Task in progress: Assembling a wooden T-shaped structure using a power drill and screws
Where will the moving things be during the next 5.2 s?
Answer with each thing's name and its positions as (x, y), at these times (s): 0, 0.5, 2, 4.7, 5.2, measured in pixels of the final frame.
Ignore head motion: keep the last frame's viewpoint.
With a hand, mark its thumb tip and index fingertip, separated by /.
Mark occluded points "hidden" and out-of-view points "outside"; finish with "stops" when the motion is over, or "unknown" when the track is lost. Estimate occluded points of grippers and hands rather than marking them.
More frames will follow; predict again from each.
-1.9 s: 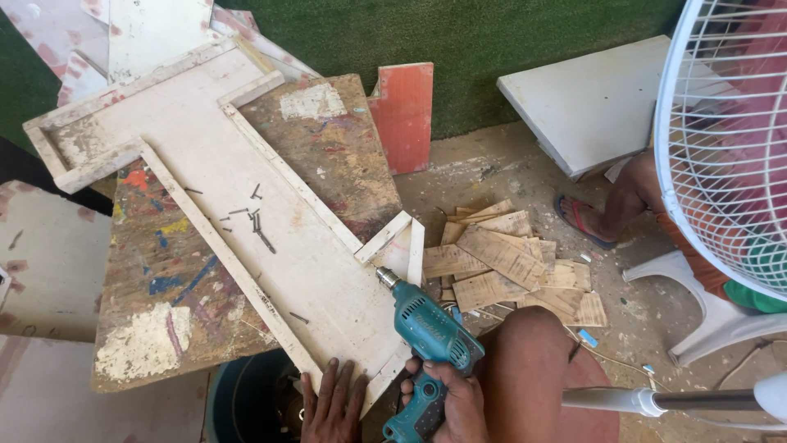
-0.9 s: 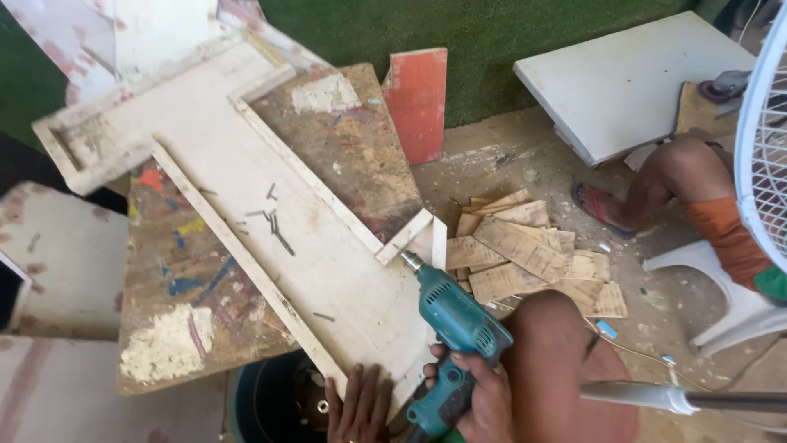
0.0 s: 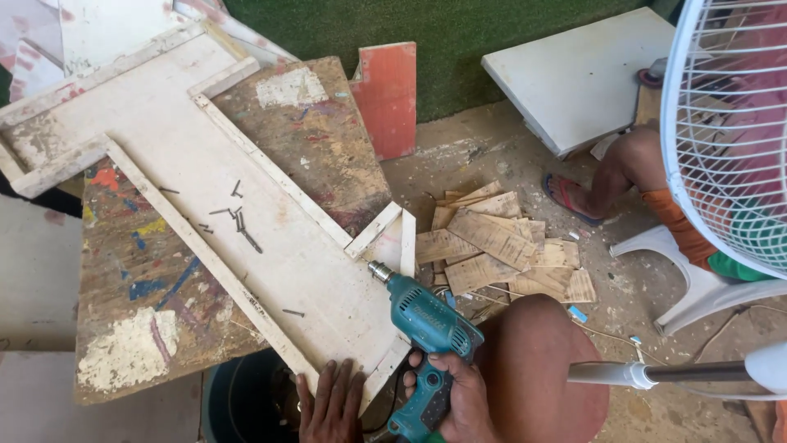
white wooden T-shaped frame: (211, 193) (216, 191) (227, 183) (214, 214) (218, 198)
teal power drill: (430, 330) (427, 324) (514, 386) hidden hidden
left hand: (361, 393)/(358, 375) (360, 397)/(359, 374) (371, 398)/(375, 366) (418, 364)/(395, 330) (399, 344)/(378, 310)
right hand: (436, 361)/(425, 344) (425, 357)/(418, 344) (528, 429)/(498, 387) unknown

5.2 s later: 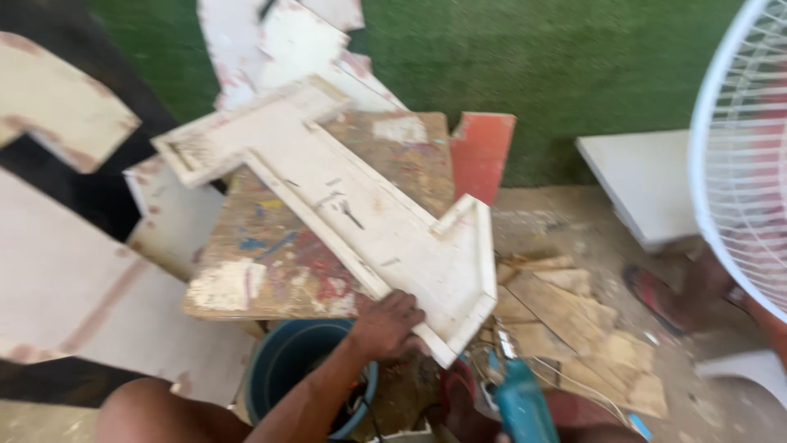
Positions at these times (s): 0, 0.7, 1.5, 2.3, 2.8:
left hand: (427, 349)/(416, 317) (471, 371)/(456, 316) (465, 344)/(464, 319) (464, 333)/(461, 317) (460, 339)/(458, 321)

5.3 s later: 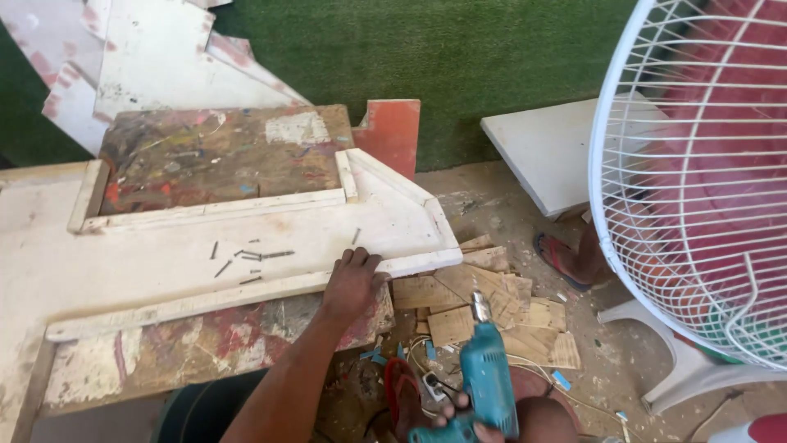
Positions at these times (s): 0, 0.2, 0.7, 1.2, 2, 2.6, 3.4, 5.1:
white wooden T-shaped frame: (184, 258) (177, 255) (173, 259) (172, 259) (183, 258) (176, 264) (204, 241) (164, 263)
teal power drill: (487, 383) (467, 358) (470, 350) (472, 354) (470, 348) (473, 355) hidden hidden
right hand: (472, 416)/(458, 391) (463, 392)/(447, 369) (466, 388)/(451, 366) stops

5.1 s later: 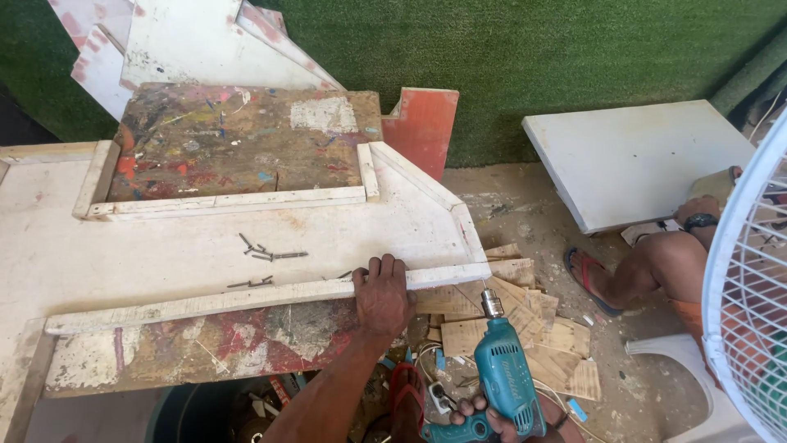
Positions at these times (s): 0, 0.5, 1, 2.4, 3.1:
teal power drill: hidden hidden (506, 376) (514, 377) (521, 370)
left hand: (406, 293)/(400, 275) (408, 293)/(401, 274) (409, 292)/(400, 269) (401, 278)/(397, 262) (401, 283)/(398, 264)

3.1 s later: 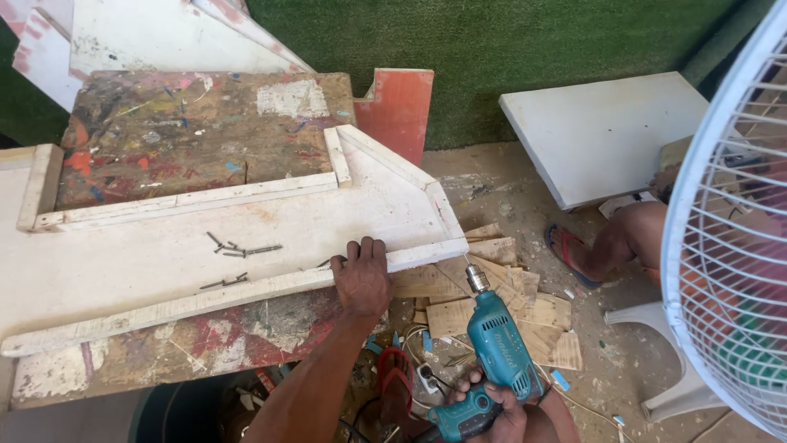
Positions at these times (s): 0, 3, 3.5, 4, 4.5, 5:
white wooden T-shaped frame: (160, 261) (179, 235) (205, 238) (215, 231) stops
teal power drill: (500, 352) hidden (244, 385) (212, 389) (206, 393) (192, 395)
left hand: (378, 273)/(374, 254) outside outside outside outside outside

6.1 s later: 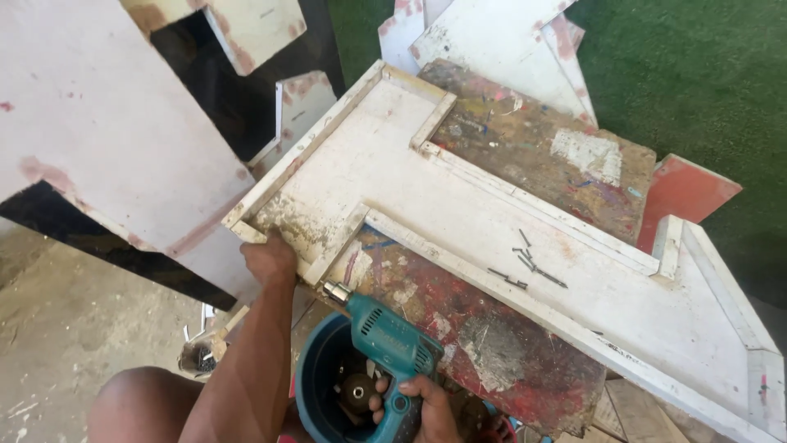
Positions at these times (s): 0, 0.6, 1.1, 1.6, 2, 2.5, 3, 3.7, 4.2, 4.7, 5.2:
white wooden T-shaped frame: (475, 229) (475, 233) (472, 225) (484, 224) (499, 202) (522, 215) (521, 214) (481, 218) (466, 233) (478, 219) (484, 226)
teal power drill: (393, 346) (495, 383) (554, 382) (563, 389) (588, 400) (622, 426) (597, 442) outside outside outside outside
left hand: (272, 228)/(261, 247) (281, 233)/(248, 211) (284, 276)/(271, 246) (321, 315)/(293, 295) (416, 342)/(368, 324) (389, 316)/(401, 299) (370, 369)/(383, 317) outside/(406, 410) outside/(540, 420) (591, 426)/(587, 412) (577, 417)/(583, 411)
right hand: (406, 384)/(384, 371) outside/(471, 409) (549, 427)/(536, 379) (557, 438)/(541, 395) outside/(558, 411) outside/(597, 431) outside outside outside unknown

